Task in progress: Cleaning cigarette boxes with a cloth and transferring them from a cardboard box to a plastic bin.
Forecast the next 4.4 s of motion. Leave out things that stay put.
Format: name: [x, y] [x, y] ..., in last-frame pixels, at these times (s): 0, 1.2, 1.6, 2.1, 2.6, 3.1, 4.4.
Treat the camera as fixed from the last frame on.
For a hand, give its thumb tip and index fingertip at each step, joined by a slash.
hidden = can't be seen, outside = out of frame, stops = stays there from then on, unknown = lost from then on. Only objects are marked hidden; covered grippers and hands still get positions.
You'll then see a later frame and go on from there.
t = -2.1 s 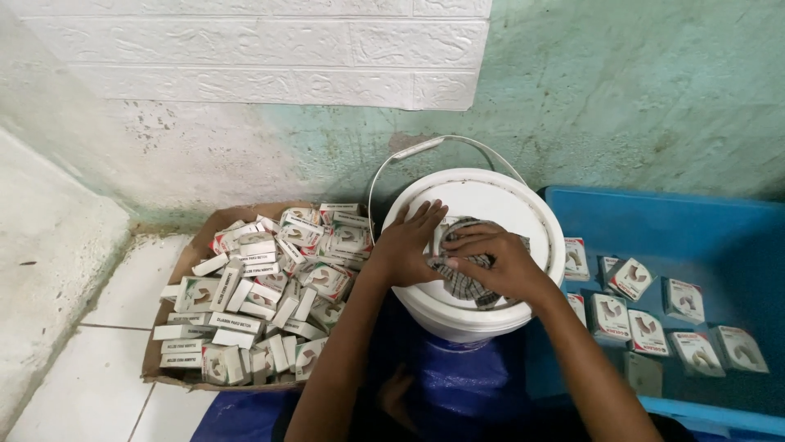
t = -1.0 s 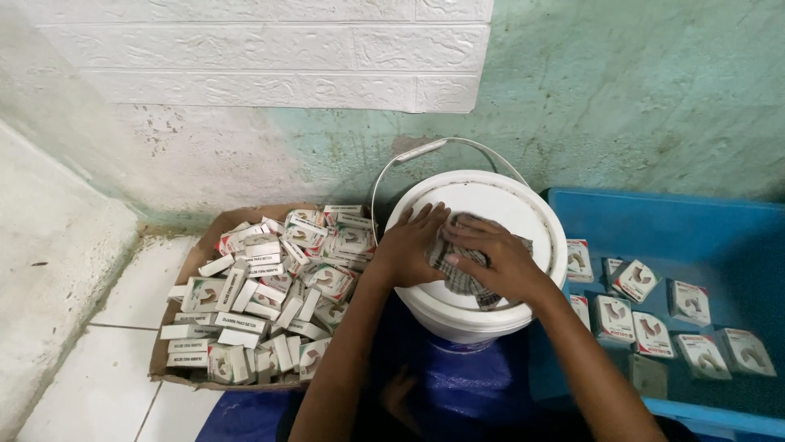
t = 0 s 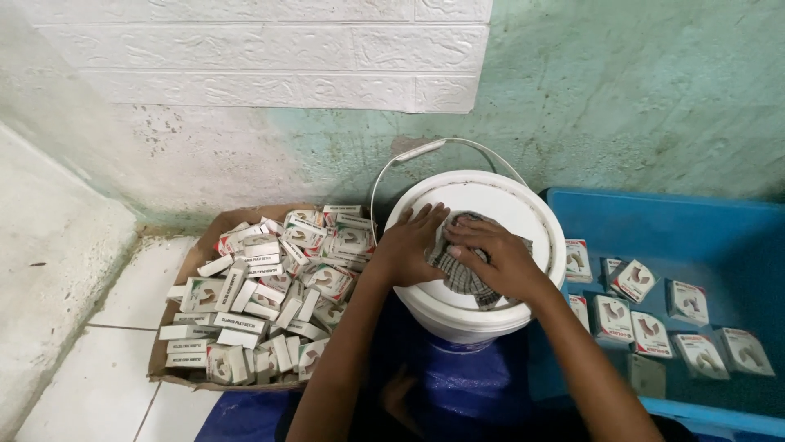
right hand: [453, 250]/[448, 244] [454, 253]/[450, 253] [456, 252]/[452, 255] [450, 250]/[444, 240] [453, 256]/[452, 260] [450, 252]/[447, 248] [453, 248]/[446, 249]

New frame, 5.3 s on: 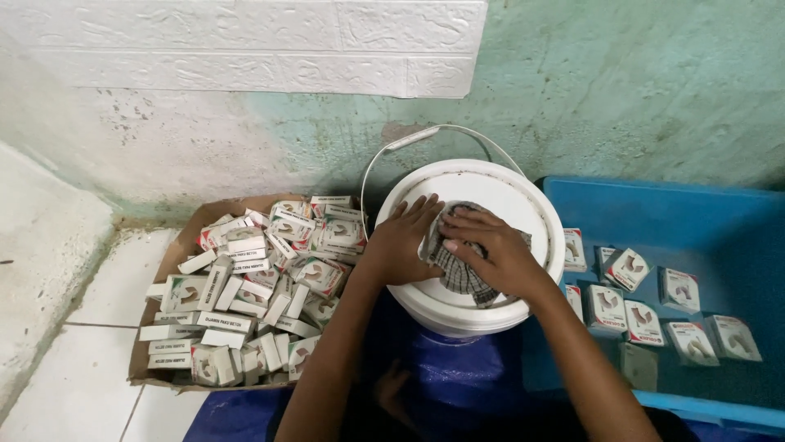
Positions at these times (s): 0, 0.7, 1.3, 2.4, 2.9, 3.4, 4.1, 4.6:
right hand: [448, 244]/[442, 239] [446, 244]/[439, 238] [447, 242]/[439, 234] [453, 244]/[451, 254] [449, 241]/[445, 238] [447, 249]/[444, 253] [449, 248]/[447, 252] [455, 240]/[452, 253]

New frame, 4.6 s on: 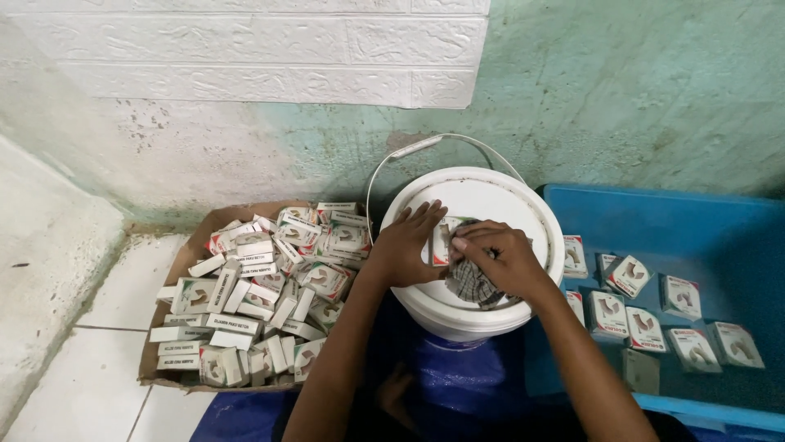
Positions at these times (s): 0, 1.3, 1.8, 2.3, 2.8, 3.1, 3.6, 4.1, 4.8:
right hand: [458, 244]/[455, 257] [460, 247]/[454, 253] [451, 245]/[445, 246] [456, 250]/[455, 258] [451, 247]/[445, 241] [449, 255]/[450, 244] [449, 262]/[445, 260] [456, 241]/[452, 245] [449, 250]/[445, 240]

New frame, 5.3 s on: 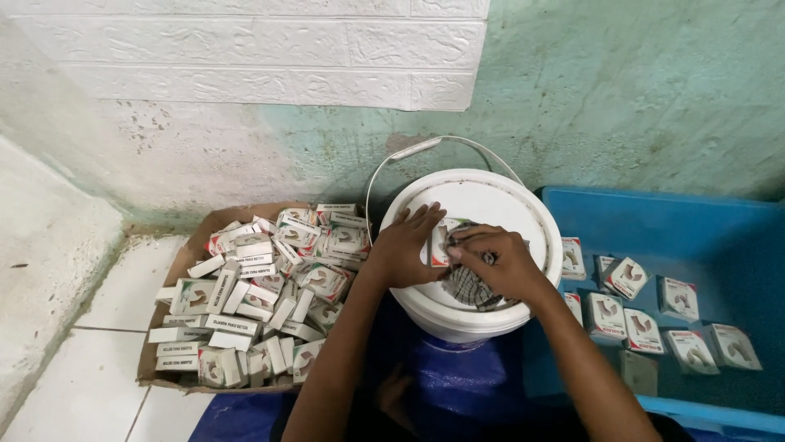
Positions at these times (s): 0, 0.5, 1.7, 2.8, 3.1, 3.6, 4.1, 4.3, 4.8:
right hand: [455, 253]/[452, 259] [449, 251]/[444, 256] [453, 245]/[444, 238] [451, 250]/[447, 247] [459, 242]/[449, 239] [463, 250]/[455, 259] [462, 240]/[455, 241] [457, 255]/[452, 259] [453, 246]/[447, 243]

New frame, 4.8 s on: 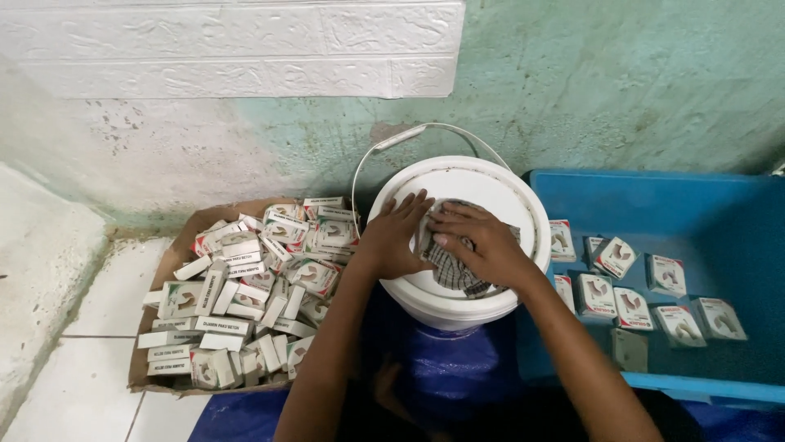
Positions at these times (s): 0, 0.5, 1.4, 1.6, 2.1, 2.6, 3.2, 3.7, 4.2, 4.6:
right hand: [435, 236]/[430, 233] [441, 243]/[439, 251] [432, 242]/[426, 237] [442, 236]/[441, 241] [426, 268]/[430, 243] [437, 248]/[438, 251] [439, 242]/[437, 249] [431, 238]/[424, 232] [441, 235]/[441, 245] [427, 244]/[426, 234]

